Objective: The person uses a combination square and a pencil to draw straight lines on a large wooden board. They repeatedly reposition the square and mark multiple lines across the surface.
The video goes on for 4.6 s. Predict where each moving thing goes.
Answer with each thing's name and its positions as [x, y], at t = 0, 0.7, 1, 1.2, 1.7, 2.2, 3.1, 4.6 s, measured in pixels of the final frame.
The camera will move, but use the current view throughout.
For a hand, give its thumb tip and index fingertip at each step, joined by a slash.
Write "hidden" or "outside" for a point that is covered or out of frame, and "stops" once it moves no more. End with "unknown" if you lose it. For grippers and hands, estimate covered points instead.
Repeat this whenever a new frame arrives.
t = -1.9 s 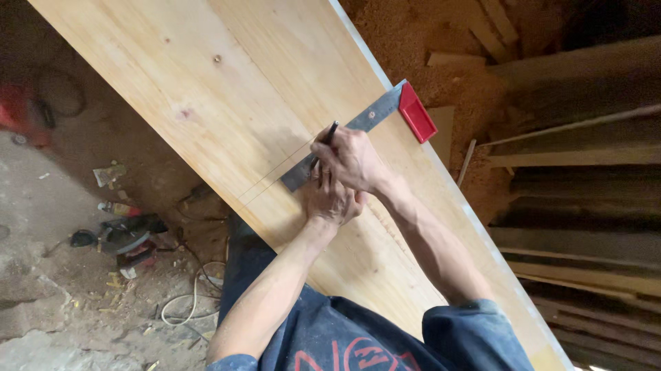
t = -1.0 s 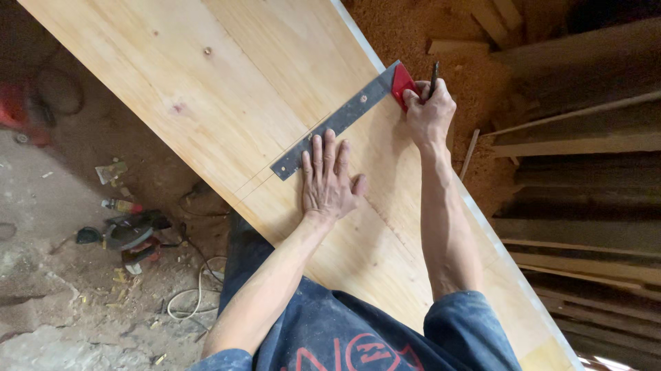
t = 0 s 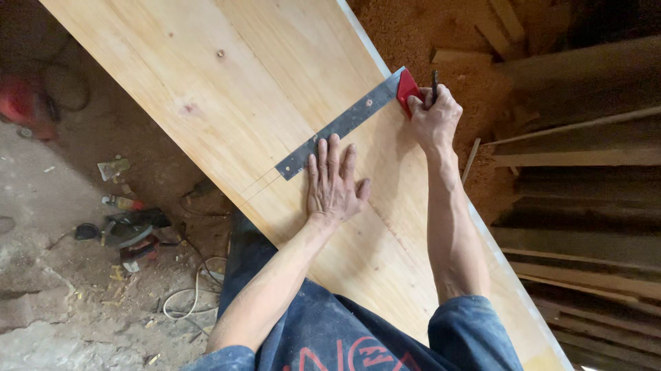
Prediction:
steel square with red handle: [355, 116] [351, 114] [356, 113] [360, 113] [361, 114] [361, 118] [354, 119] [402, 73]
black pencil: [434, 89] [440, 85] [442, 87] [447, 89] [451, 89] [450, 93] [400, 91] [433, 171]
left hand: [367, 181]/[350, 145] [367, 179]/[350, 144] [367, 179]/[351, 143] [369, 178]/[353, 141] [371, 180]/[355, 143] [372, 182]/[356, 146] [370, 181]/[358, 143] [356, 196]/[349, 179]
right hand: [412, 97]/[424, 96] [407, 97]/[431, 102] [413, 101]/[435, 105] [416, 101]/[438, 106] [417, 102]/[441, 110] [417, 103]/[439, 110] [399, 84]/[388, 96] [406, 160]/[413, 163]

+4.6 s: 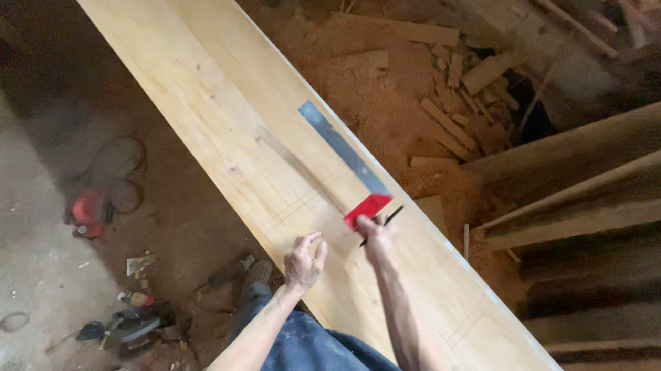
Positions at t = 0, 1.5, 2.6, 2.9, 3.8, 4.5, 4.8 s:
steel square with red handle: [349, 158] [231, 209] [233, 188] [244, 197] [245, 185] stops
black pencil: [383, 225] [327, 223] [294, 211] [294, 211] [255, 184] [237, 182] [236, 179]
left hand: [324, 243]/[318, 232] [214, 240]/[219, 243] [201, 219]/[204, 220] [214, 222]/[214, 225] [217, 215]/[212, 222] [212, 213]/[208, 217] [213, 212]/[207, 218]
right hand: [362, 218]/[368, 219] [312, 231]/[319, 241] [274, 211]/[284, 222] [291, 197]/[282, 203] [263, 177]/[254, 181] [238, 176]/[238, 179] [236, 174]/[238, 177]

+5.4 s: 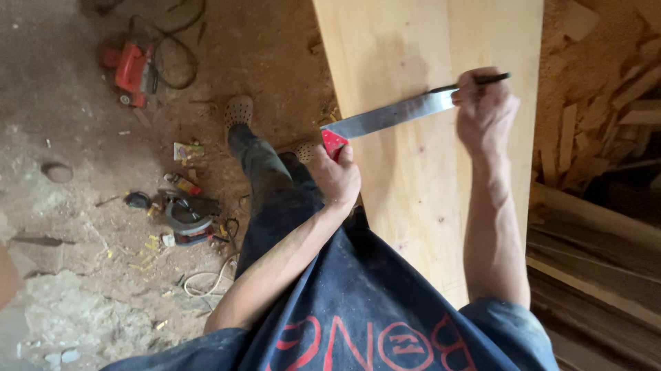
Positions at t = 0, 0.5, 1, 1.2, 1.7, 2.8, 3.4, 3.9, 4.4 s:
steel square with red handle: [388, 115] [391, 80] [413, 71] [403, 86] [408, 98] [395, 99] [390, 82] [399, 70] [417, 45]
black pencil: [468, 83] [521, 1] [402, 70] [354, 99] [450, 120] [405, 91] [497, 7] outside [382, 73]
left hand: [349, 145]/[334, 148] [348, 124]/[335, 127] [357, 120]/[338, 126] [369, 119]/[348, 124] [366, 125]/[352, 125] [360, 128]/[348, 130] [351, 122]/[337, 125] [358, 115]/[343, 118] [353, 120]/[348, 117]
right hand: [467, 70]/[465, 75] outside [376, 89]/[369, 78] [324, 110]/[328, 99] [459, 111]/[450, 115] [405, 82]/[403, 83] [494, 1]/[494, 4] outside [364, 77]/[362, 74]

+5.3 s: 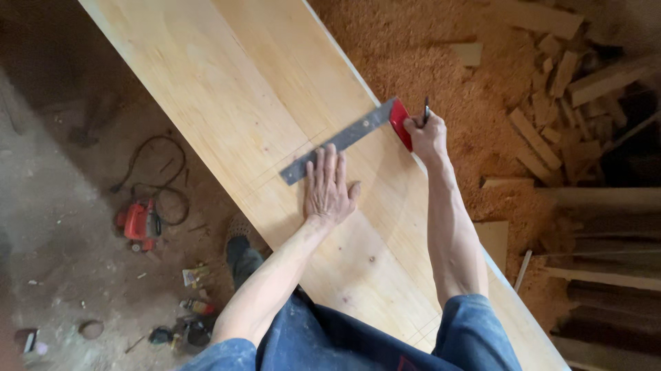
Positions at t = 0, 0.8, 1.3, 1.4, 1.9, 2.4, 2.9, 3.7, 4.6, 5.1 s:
steel square with red handle: [352, 134] [357, 131] [359, 129] [359, 128] [356, 129] [356, 130] [355, 128] [354, 125] [353, 119] [350, 118]
black pencil: [426, 112] [429, 108] [430, 106] [430, 104] [427, 105] [426, 106] [422, 97] hidden [429, 99] [429, 98]
left hand: [357, 185]/[340, 154] [364, 182]/[343, 149] [366, 181]/[344, 146] [366, 180]/[345, 146] [365, 179]/[344, 146] [366, 181]/[344, 147] [365, 177]/[342, 144] stops
right hand: [408, 121]/[415, 126] [404, 120]/[423, 126] [407, 118]/[426, 125] [407, 117]/[426, 124] [404, 115]/[423, 122] [403, 118]/[422, 125] [412, 98]/[416, 111] [380, 91]/[379, 89] [407, 102]/[417, 107] [405, 99]/[419, 106]

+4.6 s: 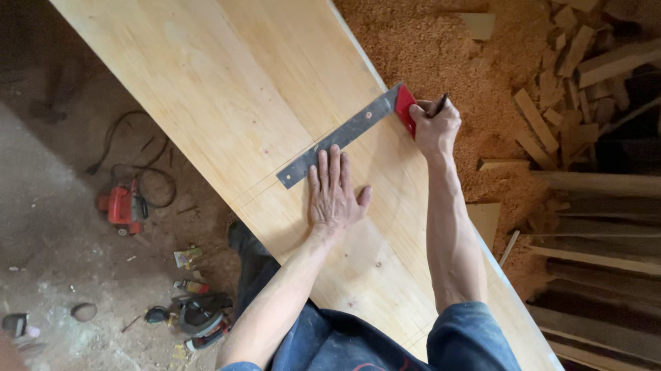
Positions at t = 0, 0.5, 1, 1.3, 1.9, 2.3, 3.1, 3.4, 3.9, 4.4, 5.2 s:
steel square with red handle: [353, 128] [350, 127] [351, 125] [349, 128] [351, 127] [342, 132] [349, 124] [346, 122] [342, 125] [304, 120] [168, 69]
black pencil: [439, 105] [440, 104] [442, 102] [440, 103] [438, 99] [374, 111] [384, 72] [277, 148] [430, 106] [342, 208] [241, 155]
left hand: [368, 188]/[341, 153] [366, 188]/[340, 152] [366, 186]/[340, 152] [365, 189]/[339, 153] [366, 188]/[341, 153] [364, 188]/[340, 152] [360, 186]/[338, 150] [360, 185]/[335, 147] [339, 193]/[330, 175] [326, 201]/[306, 161] [109, 105]/[131, 105]
right hand: [415, 107]/[426, 114] [413, 104]/[428, 113] [413, 103]/[427, 111] [411, 106]/[427, 113] [419, 100]/[425, 104] [372, 96]/[359, 103] [384, 76]/[382, 74] [284, 146]/[291, 142] [410, 120]/[418, 119] [307, 192]/[317, 194] [247, 135]/[225, 136]

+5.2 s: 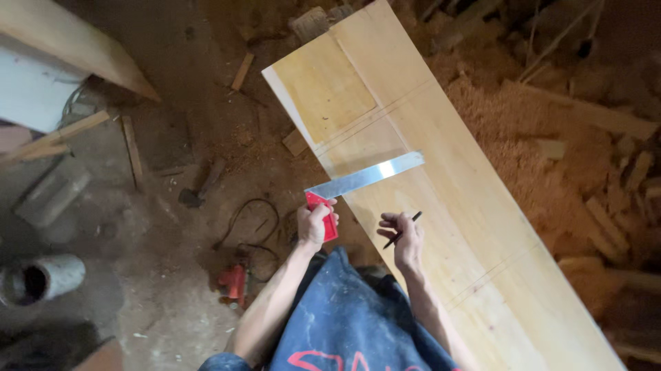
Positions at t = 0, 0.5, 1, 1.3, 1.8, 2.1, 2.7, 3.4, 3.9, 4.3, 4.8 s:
steel square with red handle: [355, 180] [367, 200] [410, 247] [489, 300] outside outside outside outside outside outside outside
black pencil: [402, 230] [378, 238] [414, 276] [512, 344] outside outside outside outside outside outside outside
large wooden board: [454, 222] [454, 222] [454, 222] [454, 222] [454, 222] [582, 347] [586, 368] outside [568, 336] [536, 315] [511, 233]
left hand: [324, 206]/[332, 204] [324, 207]/[330, 210] [376, 232]/[376, 234] [444, 274]/[443, 275] outside outside outside outside outside/[655, 280] outside outside
right hand: [406, 215]/[388, 218] [396, 231]/[374, 235] [440, 274]/[418, 268] [525, 334]/[510, 330] outside outside outside outside outside outside outside

